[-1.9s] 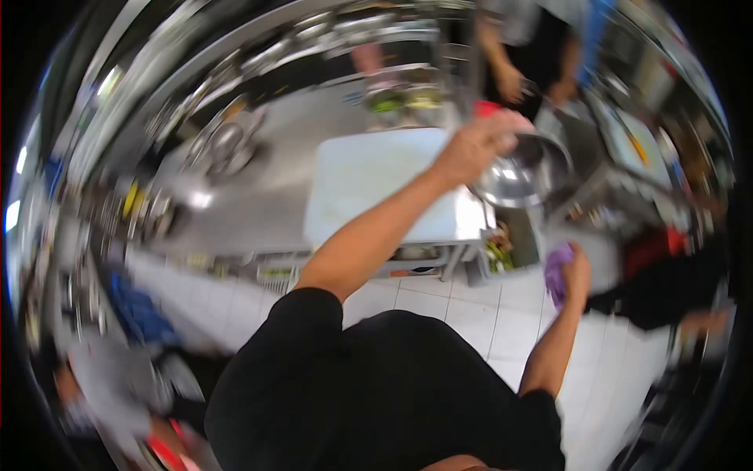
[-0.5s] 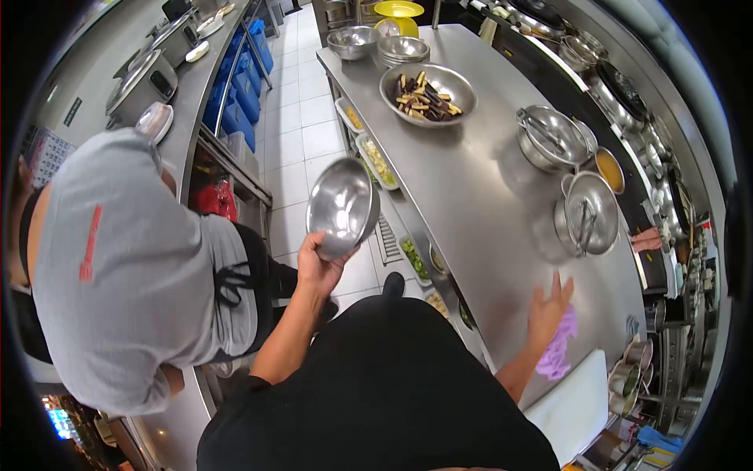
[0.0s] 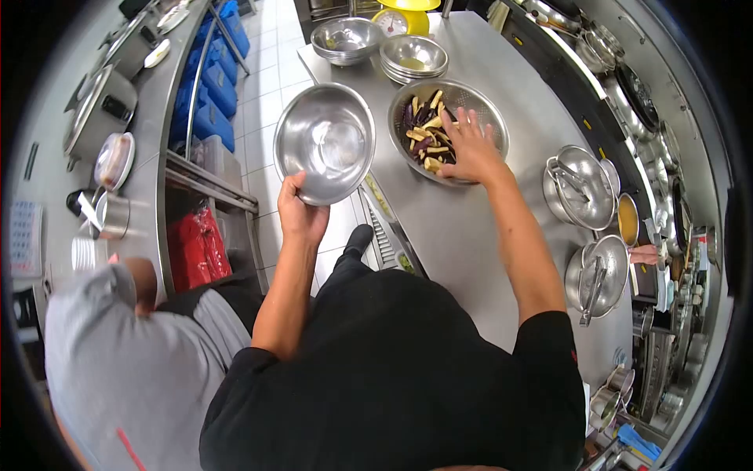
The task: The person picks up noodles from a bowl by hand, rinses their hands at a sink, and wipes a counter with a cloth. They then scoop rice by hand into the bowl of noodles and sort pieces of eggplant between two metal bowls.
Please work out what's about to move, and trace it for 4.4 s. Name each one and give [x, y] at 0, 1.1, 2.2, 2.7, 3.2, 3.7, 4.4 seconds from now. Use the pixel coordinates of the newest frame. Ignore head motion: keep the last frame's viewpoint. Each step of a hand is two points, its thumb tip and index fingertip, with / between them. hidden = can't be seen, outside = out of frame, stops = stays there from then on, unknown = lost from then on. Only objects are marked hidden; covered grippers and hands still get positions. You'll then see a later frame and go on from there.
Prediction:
small steel bowl: [325, 142] [412, 48] outside outside outside outside [444, 49]
handful of eggplant strips: hidden [471, 118] [424, 3] outside outside outside [442, 58]
few eggplant strips: hidden hidden hidden hidden [447, 138] [482, 114] hidden
left hand: [298, 172]/[308, 162] [399, 37]/[401, 27] outside outside outside outside [419, 40]/[435, 36]
right hand: [442, 172]/[447, 113] [464, 134]/[466, 104] [474, 126]/[484, 108] [428, 148]/[450, 125] [441, 154]/[447, 133] [475, 127]/[478, 110] [462, 37]/[469, 12]

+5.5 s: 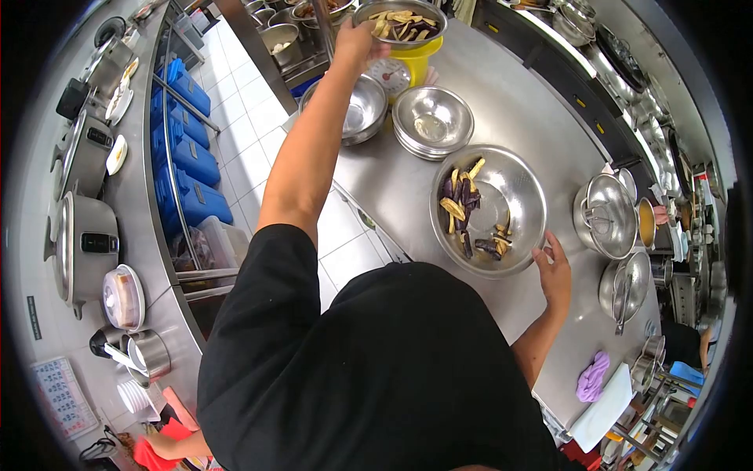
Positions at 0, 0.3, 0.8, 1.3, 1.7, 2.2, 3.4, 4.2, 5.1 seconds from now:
small steel bowl: [400, 24] [400, 23] [478, 177] [509, 239] [509, 239] [509, 239] [509, 239] [516, 219] [572, 320]
large steel colander: [488, 211] [490, 211] [584, 272] [561, 182] [588, 174] [614, 163] [560, 294] [567, 294] [567, 294]
small steel bowl: [351, 108] [351, 108] [351, 108] [351, 108] [340, 102] [479, 182] [501, 196] [399, 204] [545, 281]
handful of eggplant strips: [402, 26] [403, 26] [475, 178] [509, 242] [509, 242] [509, 242] [509, 242] [516, 222] [572, 320]
pile of eggplant strips: [469, 212] [470, 213] [569, 265] [560, 201] [578, 194] [615, 191] [490, 201] [390, 199] hidden
left hand: [373, 24]/[367, 20] [374, 23]/[367, 18] [430, 156]/[438, 135] [338, 105]/[315, 90] [304, 93]/[294, 86] [441, 164]/[443, 128] [465, 186]/[472, 162] [365, 207]/[370, 179] [547, 266]/[563, 242]
right hand: [536, 251]/[548, 233] [533, 240]/[550, 228] [615, 309]/[628, 302] [608, 229]/[626, 221] [627, 219]/[643, 205] [658, 216]/[676, 200] [584, 331]/[599, 326] [542, 208]/[546, 187] [583, 314]/[591, 303]

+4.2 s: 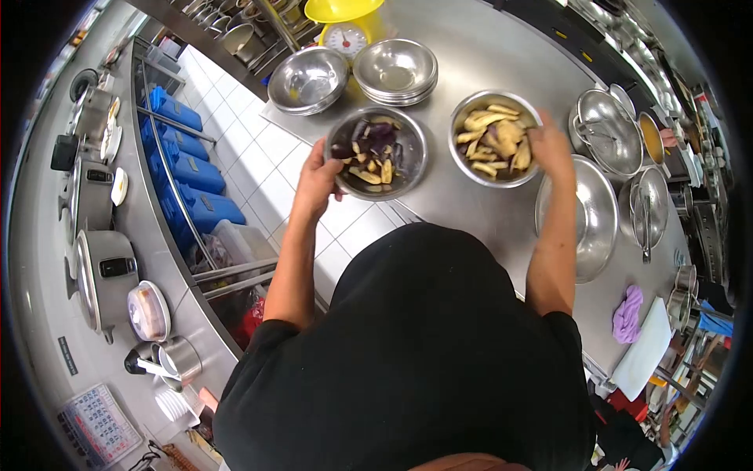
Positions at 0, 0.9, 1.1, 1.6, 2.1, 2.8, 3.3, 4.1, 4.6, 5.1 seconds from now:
small steel bowl: [497, 139] [589, 243] [589, 246] [547, 240] [378, 244] [413, 244] [426, 213] hidden hidden hidden
large steel colander: [580, 218] [580, 218] [576, 225] [526, 225] [365, 250] [411, 238] [426, 216] stops
small steel bowl: [376, 153] [552, 208] [549, 214] [497, 238] hidden hidden hidden hidden hidden hidden
handful of eggplant strips: [497, 141] [588, 244] [590, 248] [548, 242] [377, 244] [413, 244] hidden hidden hidden hidden
left hand: [342, 163]/[343, 136] [551, 191]/[562, 163] [539, 211]/[536, 168] [503, 257]/[479, 239] [365, 297]/[349, 288] [395, 255]/[388, 246] [416, 214]/[405, 209] [326, 234]/[324, 231] [296, 251]/[293, 249] [155, 190]/[155, 192]
right hand: [530, 130]/[529, 108] [603, 241]/[610, 228] [605, 237]/[615, 227] [572, 206]/[574, 184] [458, 187]/[451, 157] [452, 178]/[447, 151] [464, 176]/[464, 145] [444, 173]/[437, 147] [258, 150]/[250, 139] [188, 147]/[190, 139]

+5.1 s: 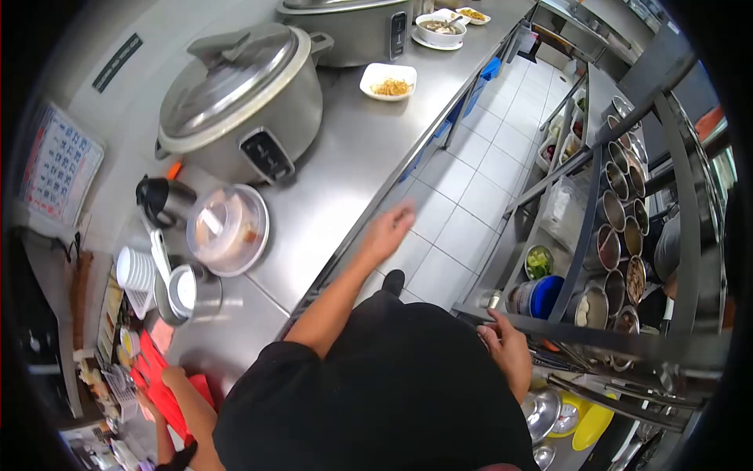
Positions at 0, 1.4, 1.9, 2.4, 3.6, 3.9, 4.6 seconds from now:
white dish of noodles: [388, 82] [545, 159] [581, 156] [583, 174] [448, 279] [417, 283] [403, 311]
pinch of noodles: hidden hidden hidden hidden hidden [496, 269] [540, 460]
left hand: [410, 219]/[405, 203] [570, 128]/[576, 124] [608, 127]/[610, 128] [593, 162]/[603, 171] [511, 249]/[496, 270] [503, 274]/[470, 295] [568, 424]/outside
right hand: [483, 330]/[492, 312] [586, 154]/[588, 148] [613, 149]/[620, 152] [596, 164]/[605, 183] [445, 252]/[446, 279] [412, 259]/[409, 287] [410, 422]/[389, 443]

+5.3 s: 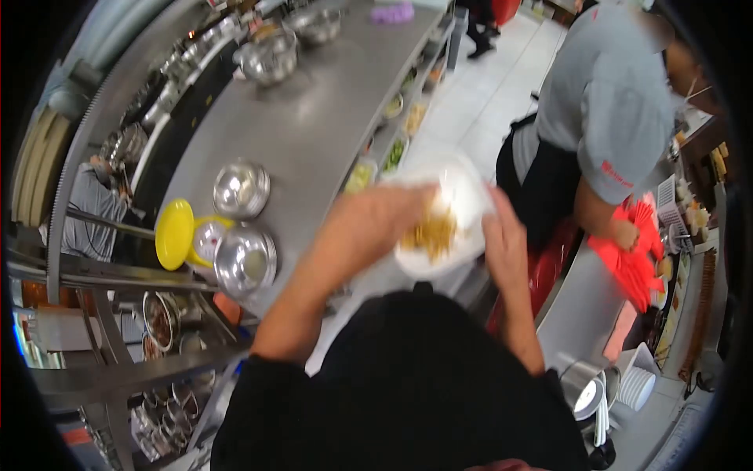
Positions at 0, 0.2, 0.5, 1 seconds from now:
white dish of noodles: [435, 218] [449, 164] [439, 121] [422, 69]
left hand: [417, 220]/[431, 198] [427, 165]/[435, 140] [433, 135]/[422, 115] [416, 70]/[414, 67]
right hand: [491, 217]/[487, 188] [497, 165]/[490, 139] [480, 118]/[475, 103] [451, 66]/[450, 61]

